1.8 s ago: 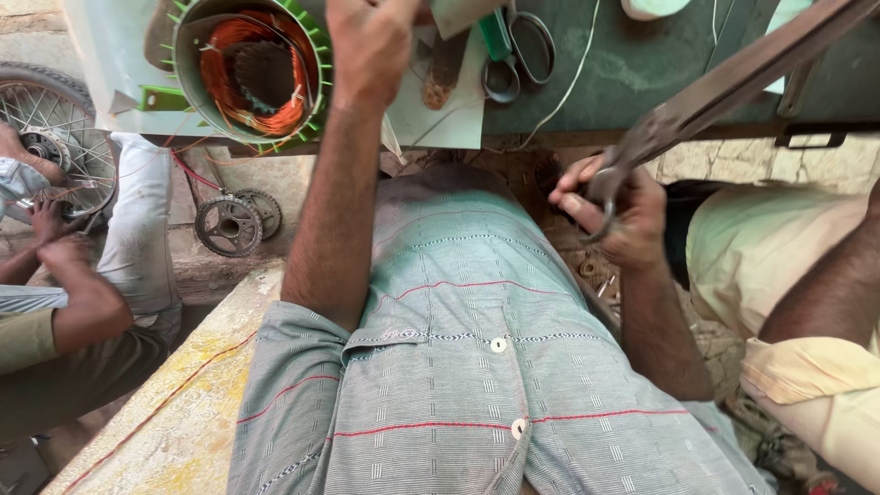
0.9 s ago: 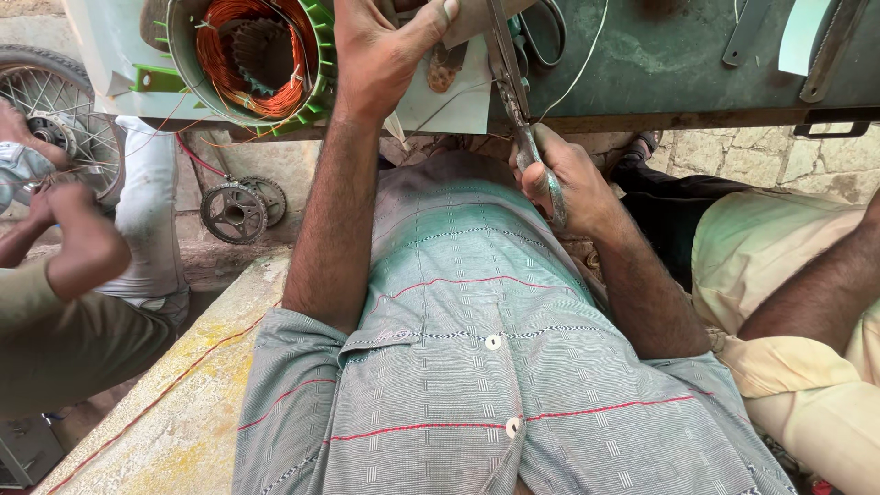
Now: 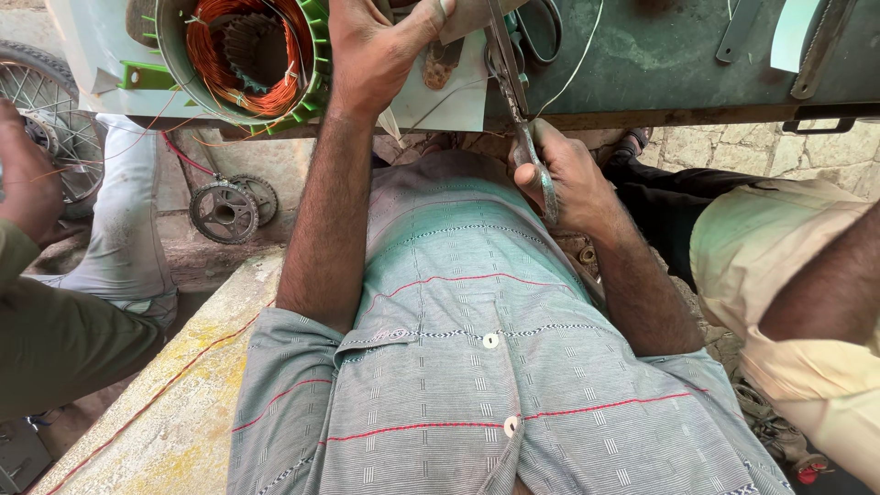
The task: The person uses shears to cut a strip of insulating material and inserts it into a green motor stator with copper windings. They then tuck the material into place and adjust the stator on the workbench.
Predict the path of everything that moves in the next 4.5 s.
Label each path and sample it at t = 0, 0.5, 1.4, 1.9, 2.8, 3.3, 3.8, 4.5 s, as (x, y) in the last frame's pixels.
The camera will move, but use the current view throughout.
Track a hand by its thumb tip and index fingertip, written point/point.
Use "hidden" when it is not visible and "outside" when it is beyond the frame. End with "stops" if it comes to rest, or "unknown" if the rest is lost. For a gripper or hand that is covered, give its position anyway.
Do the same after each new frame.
large metal shears: (513, 91) (513, 89) (507, 68) (509, 62) (541, 108) (539, 124) (530, 122) (596, 72)
grey insulating paper strip: (467, 16) (465, 19) (466, 28) (469, 37) (461, 24) (456, 14) (447, 17) (523, 69)
left hand: (440, 3)/outside (435, 6)/(426, 3) (458, 30)/(439, 8) (467, 47)/outside (410, 0)/(402, 34) (416, 18)/(441, 8) (408, 28)/(432, 15) (491, 72)/outside
right hand: (520, 175)/(527, 165) (510, 176)/(528, 166) (499, 149)/(516, 144) (494, 124)/(508, 128) (644, 158)/(531, 191) (554, 240)/(547, 199) (546, 225)/(555, 207) (526, 131)/(552, 117)

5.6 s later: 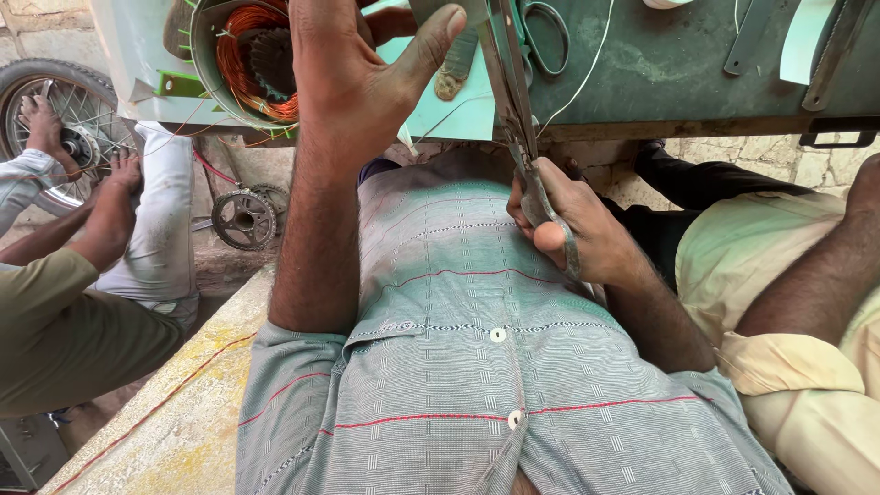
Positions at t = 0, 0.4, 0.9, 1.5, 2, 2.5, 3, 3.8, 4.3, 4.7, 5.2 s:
large metal shears: (517, 124) (521, 121) (524, 121) (531, 106) (541, 93) (543, 83) (568, 71) (562, 58) (550, 102) (513, 128) (514, 128)
grey insulating paper strip: (451, 12) (453, 12) (454, 10) (478, 32) (502, 51) (498, 50) (500, 56) (517, 117) (453, 42) (454, 26) (451, 21)
left hand: (455, 24)/outside (455, 30)/outside (457, 32)/outside (491, 70)/outside (509, 98)/outside (506, 99)/outside (469, 76)/outside (508, 158)/(477, 79) (451, 40)/outside (424, 25)/outside (419, 4)/(382, 29)
right hand: (551, 244)/(523, 205) (540, 235)/(529, 204) (534, 227)/(535, 207) (536, 219)/(533, 191) (532, 206)/(530, 172) (538, 189)/(534, 174) (550, 148)/(550, 153) (551, 136)/(545, 134) (596, 197)/(530, 164) (546, 237)/(514, 198) (546, 236)/(523, 203)

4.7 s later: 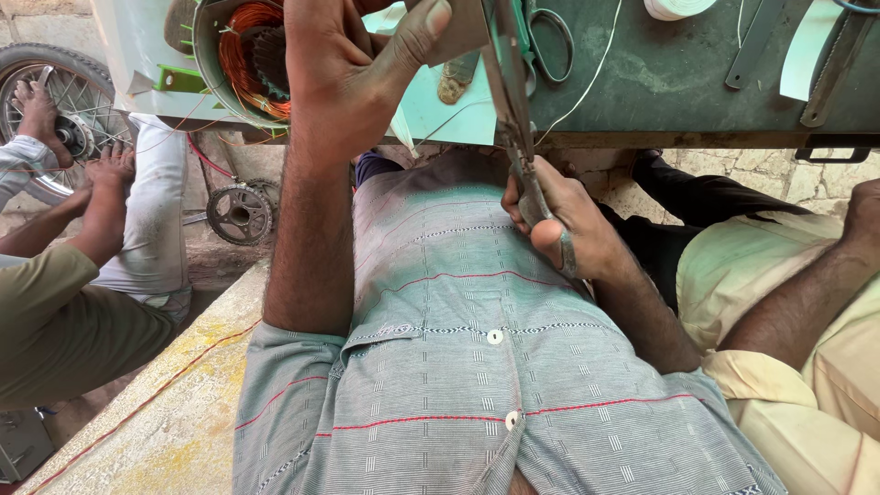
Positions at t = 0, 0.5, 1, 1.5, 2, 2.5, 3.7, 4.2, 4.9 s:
large metal shears: (514, 131) (515, 131) (517, 128) (517, 128) (526, 119) (557, 90) (604, 23) stops
grey insulating paper strip: (458, 28) (455, 23) (452, 22) (452, 23) (470, 33) (461, 33) (465, 99) (319, 169) (286, 186)
left hand: (429, 26)/outside (424, 5)/(386, 28) (422, 5)/(383, 32) (425, 3)/(391, 23) (466, 33)/outside (465, 35)/outside (462, 159)/(415, 67) (307, 197)/(285, 148) (276, 165)/(249, 106)
right hand: (545, 240)/(512, 200) (544, 239)/(521, 206) (529, 231)/(529, 206) (525, 229)/(532, 206) (528, 230)/(534, 203) (532, 178)/(543, 166) (466, 131)/(478, 102) (391, 132)/(406, 94) (463, 100)/(480, 44)

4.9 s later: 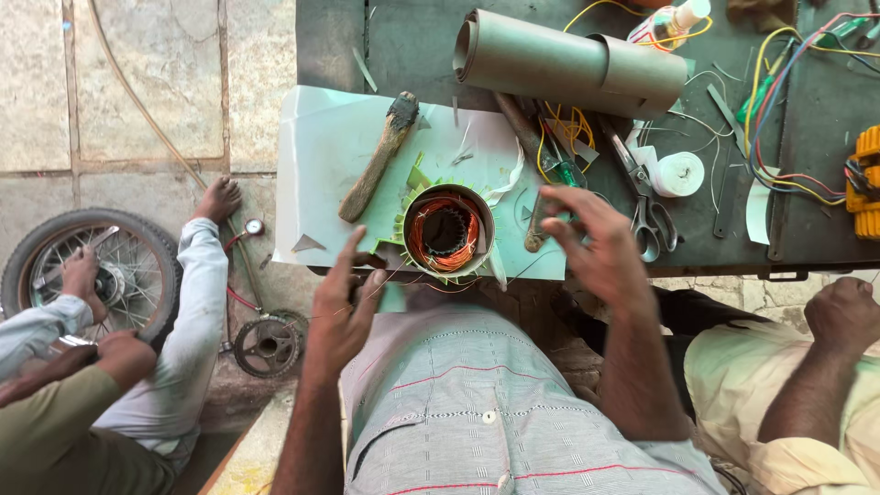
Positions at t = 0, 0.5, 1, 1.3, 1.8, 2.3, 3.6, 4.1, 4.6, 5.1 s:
large metal shears: (639, 183) (639, 183) (639, 183) (639, 183) (639, 183) (639, 183) (622, 201) (657, 267) (622, 254) (615, 255)
grey insulating paper strip: (385, 294) (402, 277) (419, 270) (428, 272) (420, 326) (521, 374) (611, 245) (636, 233) stops
grey insulating paper strip: (481, 231) (481, 231) (481, 231) (532, 239) (534, 213) (662, 259) (722, 194) (748, 183) (737, 181) (729, 181)
left hand: (380, 277)/(360, 232) (386, 254)/(382, 222) (413, 242)/(412, 210) (423, 254)/(409, 210) (423, 301)/(417, 271) (540, 339)/(536, 287) (614, 207)/(608, 177) (635, 198)/(627, 169) (631, 195)/(622, 170) (627, 196)/(619, 171)
right hand: (542, 226)/(548, 189) (517, 260)/(510, 213) (515, 246)/(530, 224) (501, 226)/(523, 223) (524, 211)/(542, 220) (588, 267)/(577, 260) (638, 250)/(629, 250) (633, 316)/(623, 303) (626, 311)/(606, 300) (631, 316)/(606, 301)

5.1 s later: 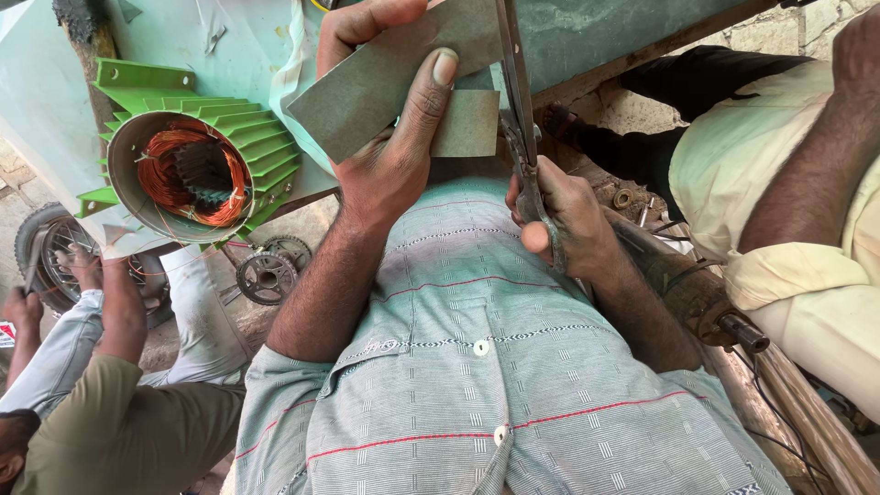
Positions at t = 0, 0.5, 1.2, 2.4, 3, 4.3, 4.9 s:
large metal shears: (521, 127) (523, 125) outside stops
green motor stator with copper windings: (190, 168) (190, 168) (190, 168) (190, 168) (129, 145) (137, 138) (127, 140)
grey insulating paper strip: (466, 124) (461, 121) (423, 167) (83, 276) (81, 239) hidden outside
grey insulating paper strip: (396, 74) (387, 74) (376, 119) (240, 98) (242, 103) (182, 128) (180, 155)
left hand: (445, 65)/(410, 30) (436, 62)/(400, 40) (411, 119)/(394, 91) (109, 245)/(11, 181) (108, 215)/(82, 174) (71, 195)/(59, 140) (65, 189)/(57, 160)
right hand: (513, 232)/(515, 198) (510, 216)/(525, 198) (465, 92)/(461, 60) (234, 129)/(265, 100) (238, 125)/(260, 124) (190, 149)/(187, 132) (190, 151)/(171, 132)

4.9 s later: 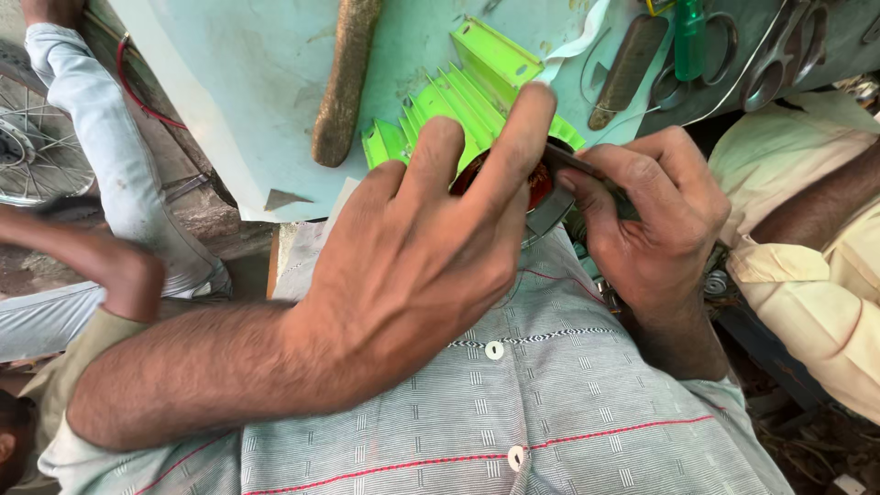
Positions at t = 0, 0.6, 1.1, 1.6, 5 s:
green motor stator with copper windings: (481, 131) (479, 131) (489, 125) (480, 112) (521, 146)
grey insulating paper strip: (344, 199) (354, 177) (367, 170) (380, 162) hidden
grey insulating paper strip: (567, 176) (551, 174) (546, 166) (557, 171) (586, 111)
left hand: (482, 211)/(479, 171) (483, 185)/(481, 144) (483, 188)/(479, 166) (503, 192)/(498, 167) (395, 143)/(386, 55)
right hand: (564, 169)/(590, 156) (564, 164)/(576, 147) (572, 161)/(582, 142) (587, 156)/(599, 146) (673, 109)/(667, 83)

